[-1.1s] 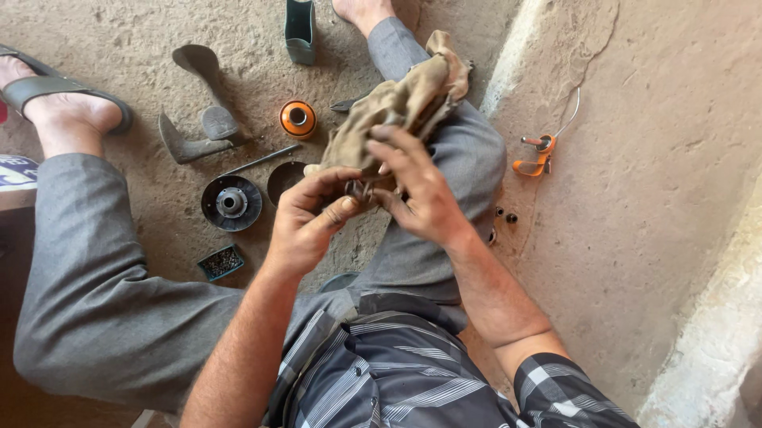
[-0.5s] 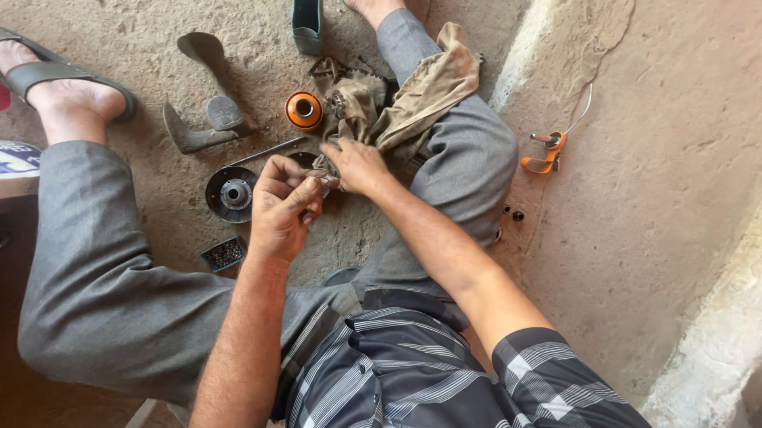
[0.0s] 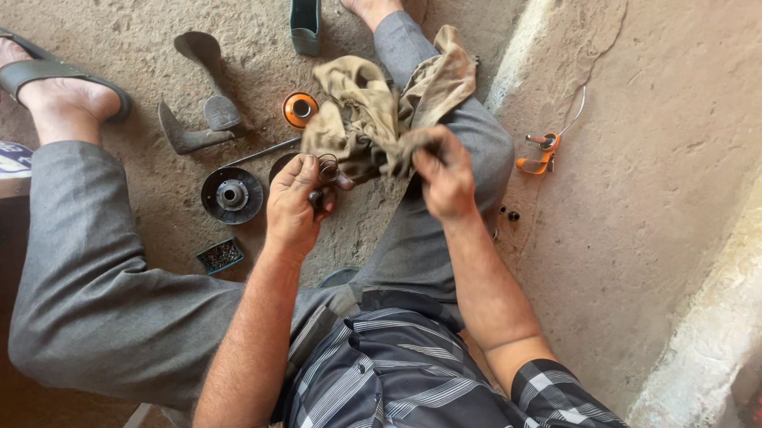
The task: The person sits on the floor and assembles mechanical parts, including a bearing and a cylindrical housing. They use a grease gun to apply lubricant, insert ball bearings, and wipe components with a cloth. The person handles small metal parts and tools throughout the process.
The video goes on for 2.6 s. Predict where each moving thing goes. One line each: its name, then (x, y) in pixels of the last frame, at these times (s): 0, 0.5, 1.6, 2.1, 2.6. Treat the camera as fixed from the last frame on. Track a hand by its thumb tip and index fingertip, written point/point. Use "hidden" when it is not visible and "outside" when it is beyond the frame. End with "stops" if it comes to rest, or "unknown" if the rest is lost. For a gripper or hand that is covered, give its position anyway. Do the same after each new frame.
dirty beige cloth: (381, 109) (373, 114) hidden (395, 81) (395, 81)
small metal shaft assembly with spring: (323, 181) (345, 184) (282, 218) (282, 216) (263, 205)
small dark metal ring: hidden hidden (492, 195) (492, 195) (543, 174)
left hand: (310, 159)/(329, 168) (340, 174)/(341, 181) (272, 198)/(275, 204) (268, 200)/(273, 203) (250, 191)/(256, 195)
right hand: (407, 157)/(401, 155) (355, 198)/(361, 182) unknown

